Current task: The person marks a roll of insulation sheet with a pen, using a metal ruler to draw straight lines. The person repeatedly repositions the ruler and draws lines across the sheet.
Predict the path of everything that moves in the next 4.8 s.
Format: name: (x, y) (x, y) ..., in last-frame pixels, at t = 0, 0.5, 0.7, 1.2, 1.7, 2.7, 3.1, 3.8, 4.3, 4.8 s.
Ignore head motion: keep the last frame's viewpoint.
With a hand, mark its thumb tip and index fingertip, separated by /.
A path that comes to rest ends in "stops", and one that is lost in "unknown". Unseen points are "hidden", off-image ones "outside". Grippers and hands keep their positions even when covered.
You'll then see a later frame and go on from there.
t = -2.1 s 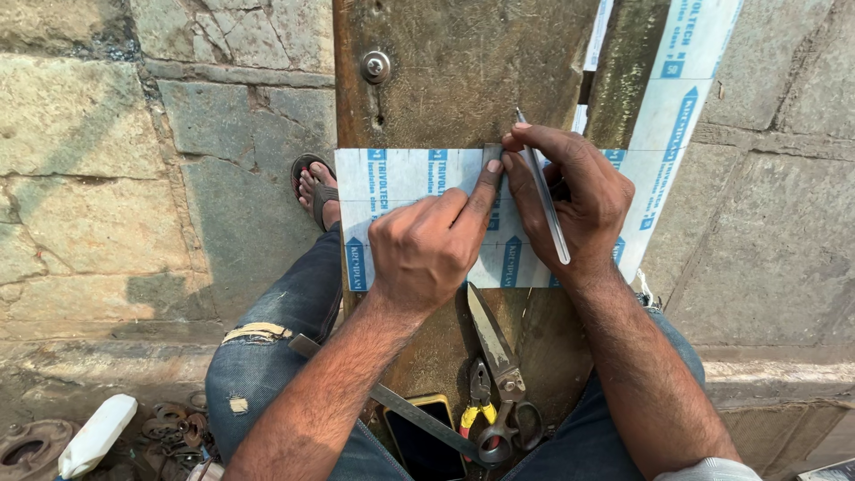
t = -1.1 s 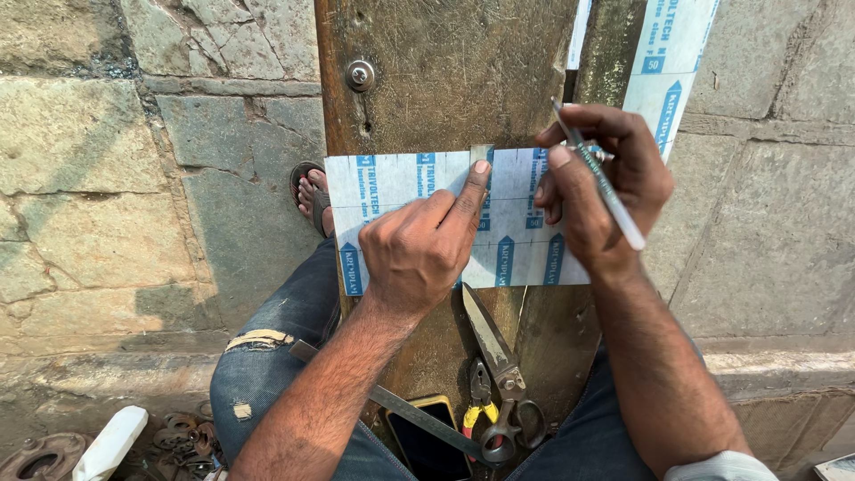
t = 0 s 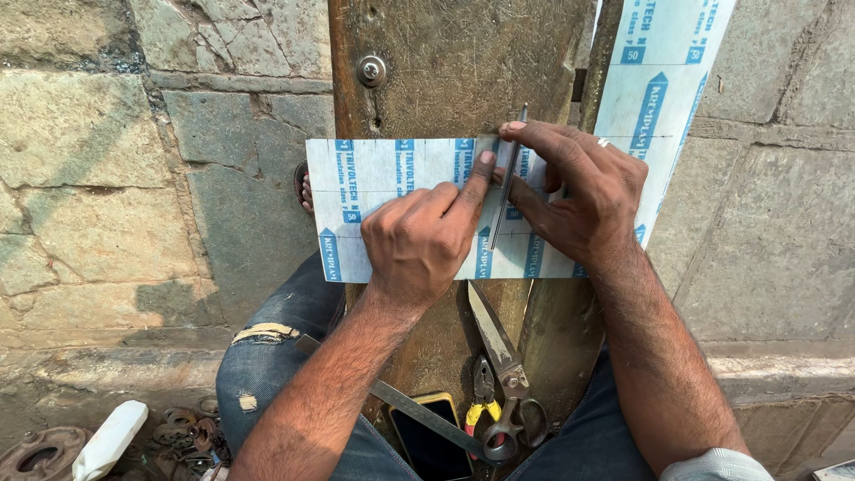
silver-white pen: (508, 179) (560, 181) (558, 180) (557, 179) (558, 180) (560, 180) (560, 179) (561, 180) (563, 181) (578, 181)
small translucent template strip: (486, 152) (463, 155) (460, 150) (464, 148) (463, 149) (465, 151) (465, 151) (466, 152) (466, 152) (497, 182)
left hand: (471, 190)/(486, 155) (455, 193)/(464, 160) (447, 186)/(460, 153) (446, 192)/(463, 153) (446, 193)/(462, 154) (448, 195)/(465, 154) (450, 194)/(465, 155) (451, 196)/(465, 156) (452, 196)/(465, 158) (484, 217)/(498, 188)
right hand: (504, 169)/(515, 131) (532, 150)/(543, 126) (529, 149)/(543, 122) (529, 148)/(544, 123) (529, 149)/(543, 124) (531, 148)/(545, 125) (531, 148)/(545, 126) (532, 149)/(547, 126) (535, 150)/(547, 126) (546, 150)/(553, 128)

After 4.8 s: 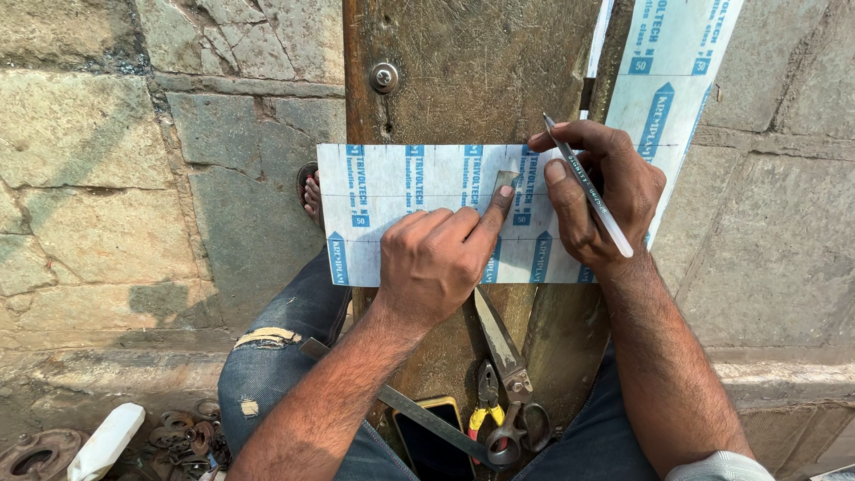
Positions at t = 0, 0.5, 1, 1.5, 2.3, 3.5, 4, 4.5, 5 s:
white insulation sheet with blue print: (528, 224) (516, 230) (514, 234) (515, 235) (524, 221) (516, 228) (537, 217) (526, 212) (513, 213)
silver-white pen: (586, 186) (561, 172) (552, 175) (551, 176) (594, 183) (559, 168) (613, 162) (586, 161) (554, 173)
small translucent template strip: (505, 186) (493, 162) (489, 155) (490, 155) (488, 157) (506, 152) (505, 150) (482, 147) (498, 148)
left hand: (491, 221)/(505, 192) (485, 201)/(493, 164) (472, 196)/(486, 158) (470, 196)/(486, 157) (474, 196)/(488, 158) (490, 191)/(501, 159) (488, 193)/(504, 154) (483, 189)/(483, 151) (466, 190)/(496, 150)
right hand: (555, 155)/(562, 133) (518, 159)/(526, 139) (499, 178)/(514, 142) (500, 178)/(515, 143) (578, 157)/(562, 134) (519, 152)/(528, 130) (595, 138)/(596, 123) (555, 147)/(565, 132) (519, 166)/(523, 132)

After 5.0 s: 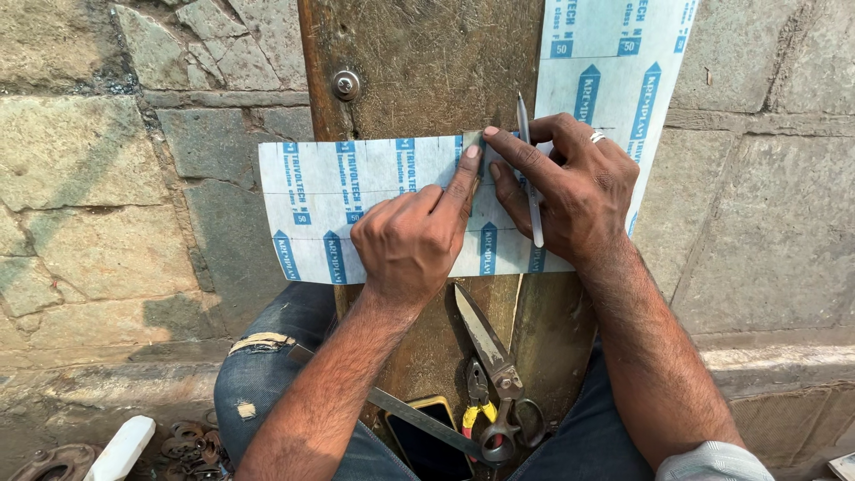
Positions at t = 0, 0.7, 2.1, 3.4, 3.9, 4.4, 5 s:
white insulation sheet with blue print: (492, 211) (492, 210) (505, 205) (492, 213) (514, 199) (507, 198) (493, 207)
silver-white pen: (529, 170) (532, 170) (566, 159) (524, 160) (588, 154) (569, 144) (533, 156)
left hand: (445, 191)/(469, 149) (453, 189)/(471, 147) (472, 187)/(472, 147) stops
right hand: (495, 164)/(495, 131) (496, 164)/(496, 136) (525, 144)/(530, 129) (494, 142)/(493, 121) (562, 123)/(559, 118) (535, 121)/(544, 110) (492, 152)/(496, 121)

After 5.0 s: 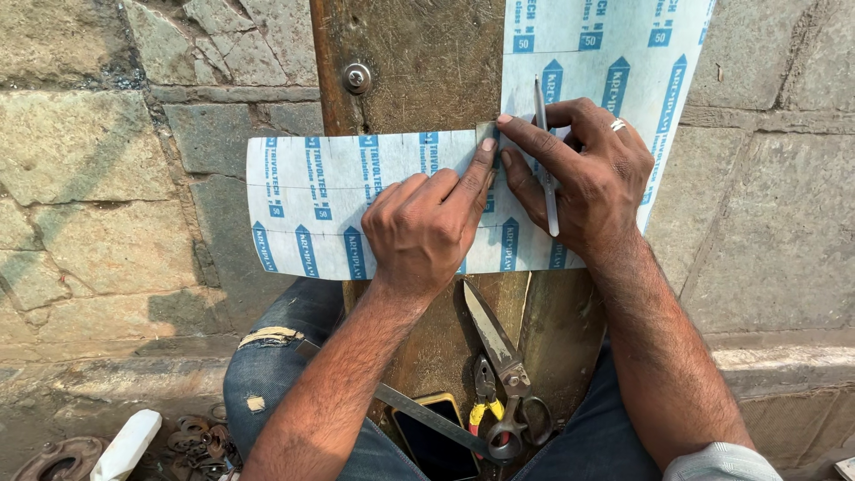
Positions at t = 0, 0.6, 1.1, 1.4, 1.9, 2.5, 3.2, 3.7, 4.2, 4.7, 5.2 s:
white insulation sheet with blue print: (505, 207) (505, 201) (521, 187) (519, 169) (502, 139) (507, 138) (504, 154) (519, 167) (523, 145) (536, 137) (536, 136)
silver-white pen: (546, 156) (558, 149) (599, 124) (584, 147) (422, 312) (454, 304) (641, 187) (537, 107) (572, 158) (598, 151) (598, 152)
long metal ruler: (391, 397) (391, 397) (391, 397) (391, 397) (404, 334) (429, 325) (636, 178) (521, 111) (541, 108) (571, 111) (578, 107)
small translucent template strip: (486, 139) (484, 139) (465, 148) (459, 128) (451, 116) (458, 121) (440, 131) hidden hidden hidden hidden
left hand: (481, 185)/(489, 142) (481, 186)/(486, 143) (465, 192)/(465, 154) (470, 169)/(462, 131) (451, 149)/(452, 123) (453, 145)/(459, 117) (448, 153)/(444, 139) (468, 164)/(497, 126) (509, 190)/(498, 128) (524, 201)/(508, 59) (527, 206)/(515, 67)
right hand: (505, 151)/(509, 121) (519, 144)/(524, 110) (569, 102)/(569, 88) (551, 135)/(559, 106) (406, 343)/(411, 311) (418, 327)/(433, 281) (602, 158)/(605, 155) (532, 64)/(536, 57) (523, 157)/(550, 124) (540, 149)/(566, 112) (540, 149)/(565, 112)

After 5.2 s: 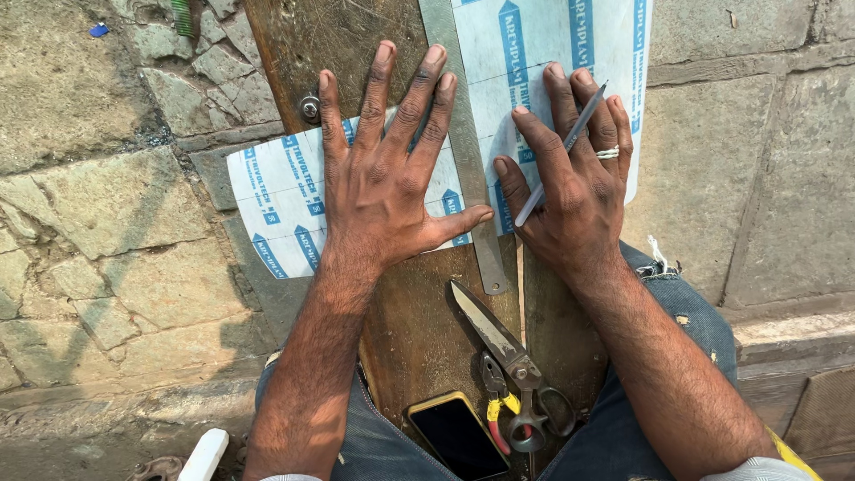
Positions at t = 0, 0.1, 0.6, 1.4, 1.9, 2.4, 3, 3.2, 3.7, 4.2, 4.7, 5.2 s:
silver-white pen: (561, 154) (560, 153) (564, 152) (577, 140) (538, 141) (534, 141) (533, 141) (529, 138) (556, 166) (585, 141) (574, 86) (566, 92)
long metal ruler: (461, 131) (462, 130) (467, 126) (462, 138) (457, 139) (461, 139) (464, 141) (463, 141) (460, 145) (452, 148) (428, 152) (442, 150)
left hand: (492, 221)/(448, 82) (491, 222)/(449, 81) (492, 221)/(452, 80) (492, 225)/(448, 85) (491, 226)/(447, 88) (493, 227)/(448, 88) (494, 225)/(450, 88) (493, 224)/(449, 88) (490, 226)/(448, 86) (488, 226)/(441, 88) (476, 245)/(415, 100) (484, 236)/(423, 89)
right hand: (497, 159)/(519, 116) (498, 158)/(520, 114) (500, 159)/(521, 117) (565, 103)/(537, 94) (512, 120)/(522, 129) (505, 124)/(518, 132) (506, 125)/(516, 129) (506, 128)/(516, 137) (518, 154)/(524, 170) (543, 115)/(545, 94) (530, 109)/(543, 68) (529, 105)/(535, 72)

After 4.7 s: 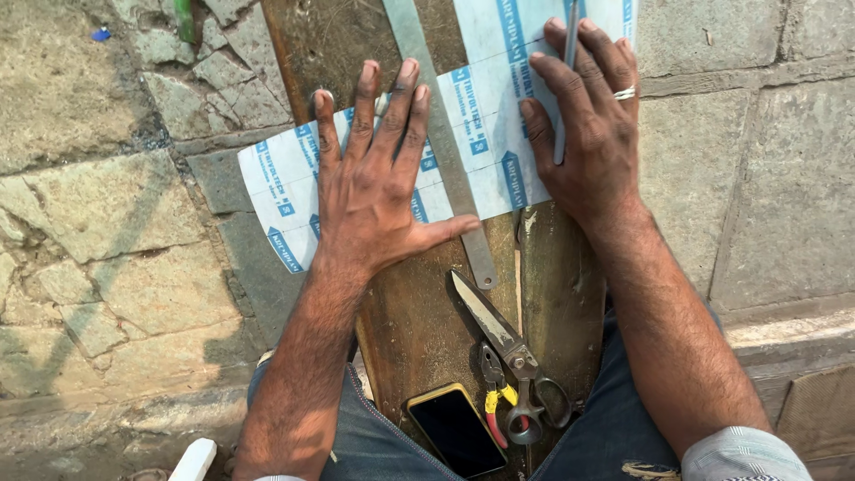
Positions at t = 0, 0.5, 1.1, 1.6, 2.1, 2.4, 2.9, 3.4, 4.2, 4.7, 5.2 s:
silver-white pen: (566, 80) (559, 87) (554, 97) (557, 154) (559, 147) (570, 131) (545, 139) (540, 134) (523, 119) stops
right hand: (526, 102)/(537, 64) (525, 99)/(531, 68) (517, 113)/(523, 82) (552, 136)/(525, 126) (546, 132)/(531, 104) (571, 121)/(548, 88) (533, 116)/(510, 99) (518, 109)/(507, 96) (500, 97)/(507, 94) (499, 97)/(510, 95) (495, 96)/(504, 100)

